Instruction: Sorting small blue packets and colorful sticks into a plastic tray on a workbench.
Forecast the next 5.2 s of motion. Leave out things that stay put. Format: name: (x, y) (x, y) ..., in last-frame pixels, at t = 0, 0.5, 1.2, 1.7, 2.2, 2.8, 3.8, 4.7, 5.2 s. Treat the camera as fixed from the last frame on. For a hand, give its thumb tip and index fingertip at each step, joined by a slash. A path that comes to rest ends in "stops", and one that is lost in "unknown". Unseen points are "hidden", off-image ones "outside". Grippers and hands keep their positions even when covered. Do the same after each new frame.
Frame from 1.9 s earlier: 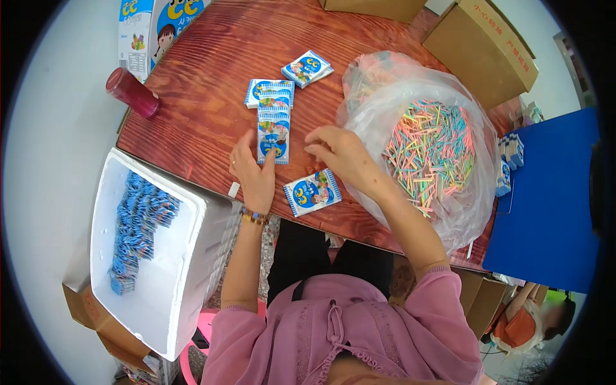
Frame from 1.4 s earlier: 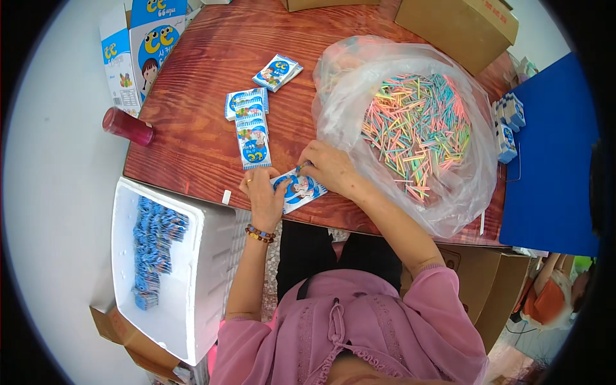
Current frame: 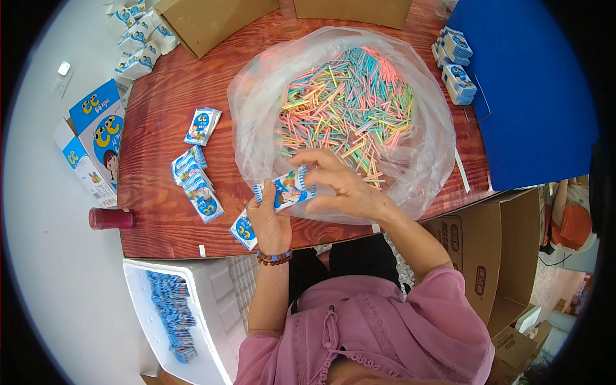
blue and white candy packet: (285, 190) (288, 197) (272, 207) (275, 206) (278, 205) (287, 208) (297, 173) (301, 169) (277, 168)
bunch of pink candy sticks: hidden hidden hidden hidden (385, 64) (379, 80) (338, 139) (330, 147) hidden
left hand: (266, 183)/(272, 182) (266, 191)/(273, 188) (252, 199)/(259, 198) (252, 200)/(261, 199) (255, 199)/(262, 197) (267, 201)/(269, 196) (281, 169)/(290, 166) (285, 168)/(293, 160) (265, 171)/(283, 148)
right hand: (309, 201)/(301, 184) (308, 212)/(293, 203) (382, 61)/(386, 58) (395, 63)/(399, 63) (391, 72)/(387, 78) (373, 82)/(371, 91) (335, 134)/(323, 129) (329, 147)/(314, 133) (296, 152)/(278, 129)

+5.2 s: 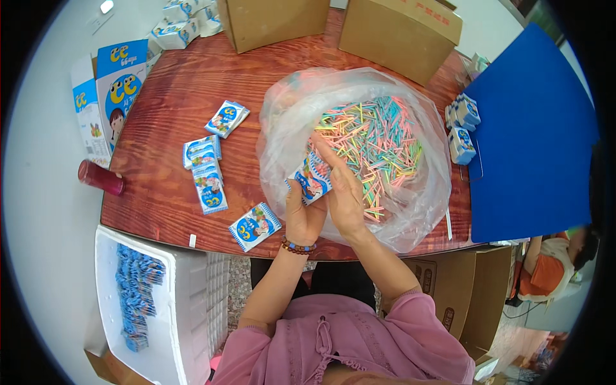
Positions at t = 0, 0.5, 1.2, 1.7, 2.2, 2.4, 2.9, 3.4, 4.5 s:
blue and white candy packet: (312, 178) (247, 184) (211, 196) stops
blue and white candy packet: (255, 226) (255, 226) (255, 226) (246, 227) (242, 221) (261, 211) (305, 207) stops
left hand: (289, 179)/(307, 164) (236, 192)/(249, 173) (243, 229)/(229, 223) (236, 228)/(226, 220) (233, 218)/(230, 213) (252, 208)/(252, 207) (287, 201)/(291, 199) (283, 198)/(288, 201) (280, 198)/(286, 200)
right hand: (336, 169)/(320, 145) (260, 183)/(258, 174) (220, 181)/(222, 168) (251, 209)/(254, 205) (253, 206)/(254, 207) (276, 207)/(279, 209) (319, 203)/(319, 202) (347, 192)/(342, 196) (404, 170)/(403, 163)

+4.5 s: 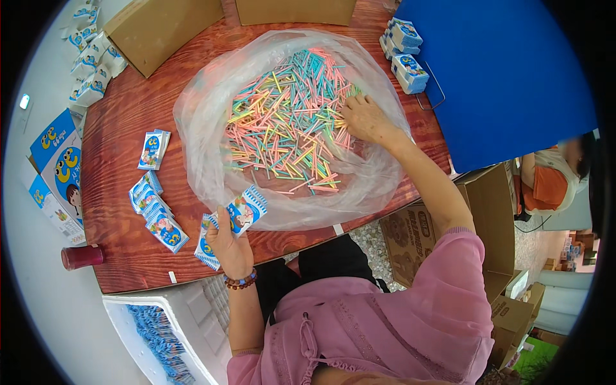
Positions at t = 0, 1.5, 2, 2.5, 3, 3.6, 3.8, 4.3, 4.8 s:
blue and white candy packet: (239, 214) (241, 203) (240, 192) (235, 185) (217, 196) (227, 198) (221, 197) (206, 200) (188, 211)
bunch of yellow and pink candy sticks: hidden (282, 161) (263, 172) hidden hidden hidden hidden hidden hidden
left hand: (220, 211)/(225, 210) (226, 199)/(236, 196) (223, 188)/(232, 179) (219, 185)/(235, 163) (212, 193)/(215, 176) (212, 194)/(224, 175) (208, 195)/(219, 176) (191, 201)/(202, 184) (175, 219)/(186, 195)
right hand: (352, 121)/(348, 115) (277, 156)/(262, 152) (269, 158)/(246, 145) (262, 144)/(240, 120) (271, 126)/(241, 128) (235, 158)/(213, 146) (221, 176)/(209, 158) (229, 165)/(221, 168) (204, 202)/(206, 200)

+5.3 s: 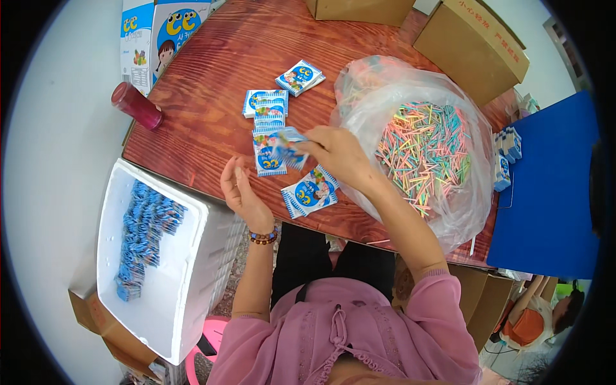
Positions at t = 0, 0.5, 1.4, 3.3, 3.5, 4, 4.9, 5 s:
blue and white candy packet: (289, 147) (270, 158) stops
blue and white candy packet: (311, 191) (311, 194) (363, 189) (347, 191) stops
left hand: (239, 171)/(236, 158) (297, 189)/(286, 179) (345, 184)/(346, 178) (330, 181)/(336, 178) (334, 182)/(341, 180) (335, 182)/(341, 181) (328, 181)/(334, 179) (330, 181)/(335, 180)
right hand: (305, 141)/(305, 141) (318, 172)/(320, 169) (427, 184)/(429, 179) (403, 176)/(411, 174) (398, 177)/(408, 172) (406, 180)/(410, 174) (415, 181)/(417, 172) (418, 179)/(416, 171)

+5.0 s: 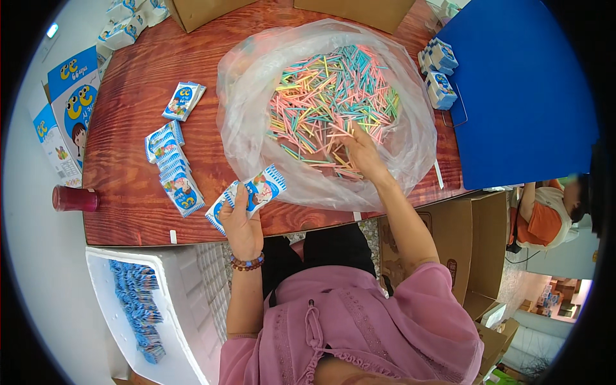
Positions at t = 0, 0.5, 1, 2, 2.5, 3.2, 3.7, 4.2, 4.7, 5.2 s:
blue and white candy packet: (257, 191) (260, 192) (301, 153) (300, 155) (302, 140) (291, 134) (200, 177) (187, 207) (185, 197) (185, 197)
bunch of mixed pastel candy sticks: hidden (344, 139) (375, 114) (354, 132) hidden hidden hidden hidden hidden hidden
left hand: (237, 190)/(242, 185) (241, 190)/(246, 186) (277, 151)/(289, 150) (281, 151)/(292, 143) (283, 139)/(293, 131) (267, 137)/(283, 123) (192, 196)/(196, 170) (193, 209)/(188, 202) (209, 212)/(196, 208) (233, 212)/(217, 203)
right hand: (340, 138)/(337, 131) (335, 140)/(335, 137) (383, 104)/(371, 101) (356, 123)/(344, 120) (342, 115)/(320, 97) (308, 137)/(305, 119) (203, 163)/(212, 165) (187, 194)/(192, 193) (221, 186)/(218, 176) (238, 198)/(240, 188)

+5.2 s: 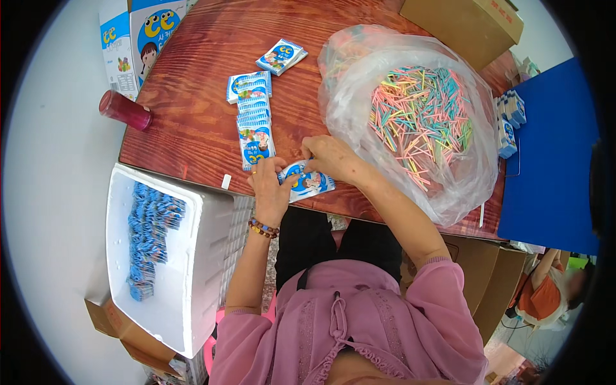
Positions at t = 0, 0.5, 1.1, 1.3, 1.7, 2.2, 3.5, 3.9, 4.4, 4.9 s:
blue and white candy packet: (305, 179) (309, 169) (365, 162) (363, 160) (375, 161) (354, 166) (363, 47) (359, 44) (380, 52) (344, 33)
large clear plastic bag of colorful sticks: (413, 121) (413, 121) (413, 121) (413, 121) (413, 121) (413, 121) (406, 113) (403, 113) (411, 137) (424, 137)
left hand: (297, 179)/(284, 165) (301, 165)/(299, 163) (346, 152)/(349, 153) (341, 149)/(346, 151) (343, 148)/(349, 152) (326, 153)/(334, 156) (356, 39)/(349, 39) (351, 39)/(350, 43) (376, 45)/(375, 50) (333, 24)/(339, 28)
right hand: (307, 167)/(313, 158) (317, 162)/(317, 158) (376, 157)/(372, 162) (394, 153)/(387, 154) (387, 177)/(381, 162) (435, 97)/(433, 103) (411, 38)/(408, 34) (405, 41)/(403, 46) (433, 74)/(430, 76) (410, 108)/(408, 99)

